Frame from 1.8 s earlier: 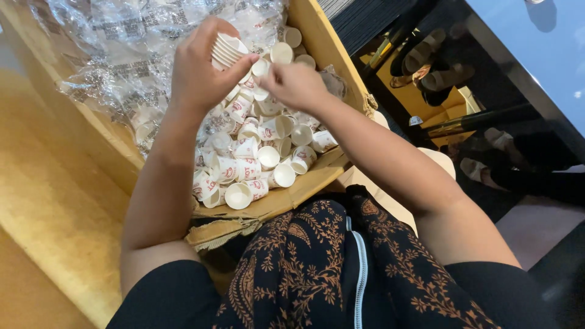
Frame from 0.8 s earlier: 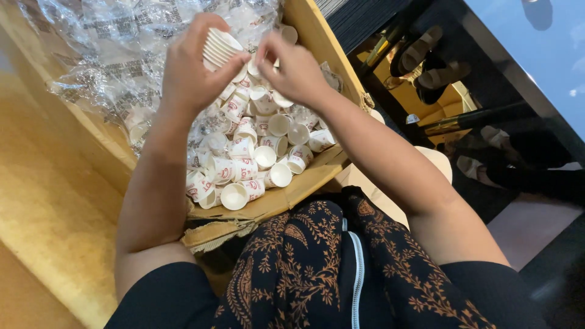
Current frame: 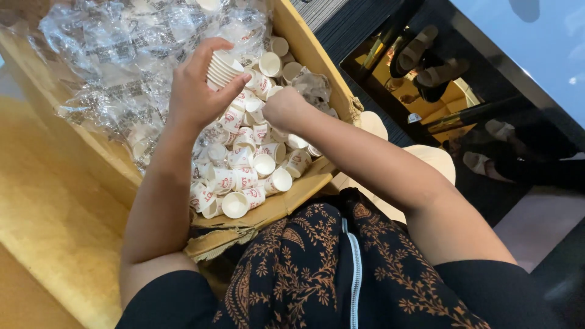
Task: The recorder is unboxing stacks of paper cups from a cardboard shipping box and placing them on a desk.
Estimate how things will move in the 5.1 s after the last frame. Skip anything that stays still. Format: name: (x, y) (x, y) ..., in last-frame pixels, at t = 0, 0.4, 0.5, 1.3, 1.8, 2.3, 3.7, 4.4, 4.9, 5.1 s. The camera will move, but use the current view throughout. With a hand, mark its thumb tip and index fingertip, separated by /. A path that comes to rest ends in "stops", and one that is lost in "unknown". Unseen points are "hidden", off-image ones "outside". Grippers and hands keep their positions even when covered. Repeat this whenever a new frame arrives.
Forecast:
tall stack of white paper cups: (224, 70) (221, 69) (224, 69) (231, 69) (236, 75) (220, 60) (231, 62) (236, 74) (232, 73) (237, 76)
left hand: (247, 76)/(227, 47) (245, 75)/(225, 42) (248, 76)/(227, 33) (251, 79)/(236, 34) (251, 89)/(238, 49) (242, 67)/(217, 38) (251, 76)/(233, 31) (252, 87)/(246, 46) (251, 86)/(241, 40) (254, 89)/(245, 40)
right hand: (281, 121)/(282, 119) (258, 62)/(272, 62) (266, 30)/(271, 41) (265, 108)/(264, 88) (245, 63)/(236, 44) (277, 96)/(275, 89) (276, 100)/(279, 78) (246, 63)/(248, 39) (286, 110)/(277, 100) (276, 36)/(275, 26)

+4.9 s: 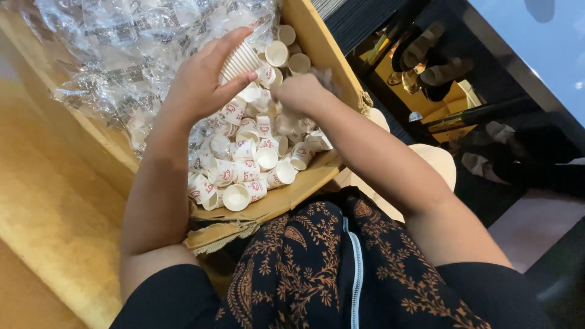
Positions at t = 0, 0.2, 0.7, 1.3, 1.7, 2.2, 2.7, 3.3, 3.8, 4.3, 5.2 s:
tall stack of white paper cups: (238, 62) (243, 65) (196, 24) (246, 69) (238, 55) (250, 73) (249, 73) (243, 64) (239, 69) (253, 82) (238, 62)
left hand: (256, 77)/(249, 28) (259, 80)/(253, 27) (219, 35)/outside (260, 86)/(256, 34) (254, 72)/(244, 20) (262, 91)/(261, 40) (261, 94)/(259, 41) (254, 83)/(248, 27) (249, 87)/(248, 41) (253, 101)/(261, 60) (249, 78)/(247, 24)
right hand: (289, 102)/(281, 92) (285, 25)/(285, 14) (262, 94)/(270, 68) (276, 32)/(283, 3) (271, 51)/(271, 38) (289, 117)/(285, 115) (274, 105)/(270, 102) (287, 19)/(280, 13) (270, 52)/(262, 52) (267, 78)/(270, 59) (264, 86)/(268, 84)

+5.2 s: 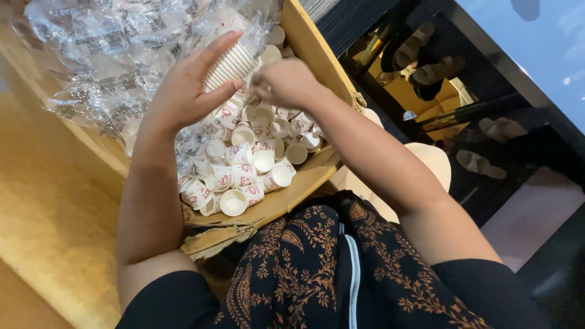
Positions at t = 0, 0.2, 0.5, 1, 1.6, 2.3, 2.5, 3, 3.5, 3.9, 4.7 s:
tall stack of white paper cups: (229, 69) (233, 63) (239, 84) (241, 79) (233, 77) (239, 88) (230, 66) (230, 68) (228, 75) (231, 73) (228, 62)
left hand: (241, 84)/(237, 32) (242, 83)/(234, 24) (247, 99)/(249, 47) (250, 98)/(253, 45) (240, 96)/(244, 44) (244, 105)/(244, 52) (240, 91)/(238, 33) (237, 89)/(239, 37) (238, 98)/(237, 46) (237, 96)/(238, 42) (236, 87)/(230, 29)
right hand: (258, 92)/(261, 89) (262, 37)/(264, 15) (252, 59)/(243, 31) (277, 81)/(278, 83) (280, 110)/(277, 96) (253, 54)/(251, 43) (259, 48)/(261, 45) (255, 127)/(245, 110) (254, 51)/(243, 30) (277, 78)/(277, 67) (274, 26)/(281, 1)

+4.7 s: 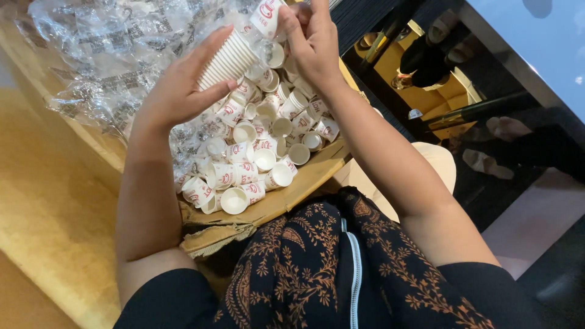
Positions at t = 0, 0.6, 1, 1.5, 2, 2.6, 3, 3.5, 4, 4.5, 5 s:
tall stack of white paper cups: (227, 62) (233, 70) (236, 75) (238, 75) (237, 76) (239, 74) (241, 77) (231, 70) (223, 64) (234, 72) (232, 63)
left hand: (236, 87)/(229, 29) (239, 93)/(240, 39) (242, 98)/(243, 44) (240, 98)/(245, 45) (239, 99)/(244, 46) (242, 97)/(245, 45) (242, 101)/(248, 48) (235, 95)/(236, 39) (230, 90)/(229, 32) (236, 96)/(239, 42) (235, 89)/(234, 32)
right hand: (273, 26)/(280, 0) (273, 42)/(270, 29) (295, 110)/(287, 96) (287, 97)/(284, 86) (266, 25)/(271, 17) (278, 100)/(282, 98) (290, 102)/(293, 103) (282, 87)/(283, 82) (261, 52)/(271, 36) (264, 34)/(262, 19) (302, 105)/(300, 103)

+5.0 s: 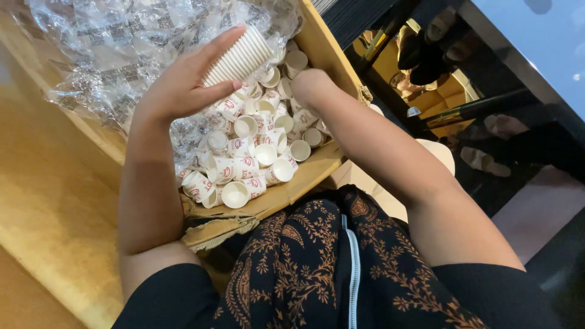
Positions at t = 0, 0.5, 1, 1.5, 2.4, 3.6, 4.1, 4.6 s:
tall stack of white paper cups: (238, 59) (241, 69) (246, 59) (251, 68) (252, 66) outside outside outside
left hand: (240, 86)/(241, 29) (241, 94)/(243, 37) (246, 91)/(246, 30) (251, 98)/(255, 40) (247, 97)/(248, 39) outside/(524, 37) (455, 70)/(463, 41) (246, 120)/(251, 80)
right hand: (307, 103)/(305, 101) (268, 41)/(257, 51) (293, 120)/(291, 117) (293, 104)/(295, 100) (275, 50)/(259, 39) (546, 12)/(563, 8) (532, 2)/(567, 2) outside

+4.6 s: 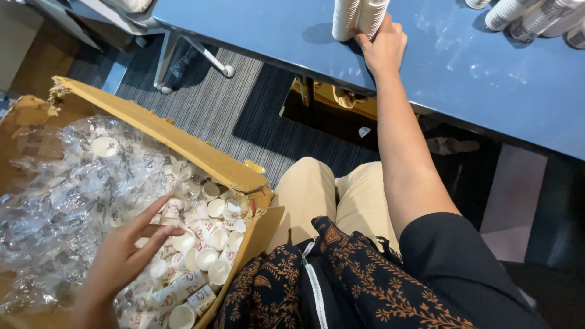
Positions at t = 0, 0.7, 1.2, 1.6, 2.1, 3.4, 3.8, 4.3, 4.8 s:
tall stack of white paper cups: (372, 16) (328, 67) stops
short stack of white paper cups: hidden hidden hidden hidden (160, 206) (145, 200) (132, 196) (128, 198) (159, 203)
left hand: (172, 225)/(166, 191) (127, 245)/(123, 225) (194, 217)/(194, 205) (184, 219)/(183, 186) (181, 223)/(169, 183) (173, 206)/(146, 168) (158, 196)/(140, 185) (153, 198)/(126, 167) (176, 211)/(159, 168)
right hand: (354, 34)/(375, 17) (222, 185)/(221, 181) (234, 232)/(227, 230) (216, 175)/(215, 171) (199, 180)/(199, 172) (165, 173)/(174, 172) (194, 205)/(201, 200) (174, 164)/(178, 163) (164, 193)/(170, 194)

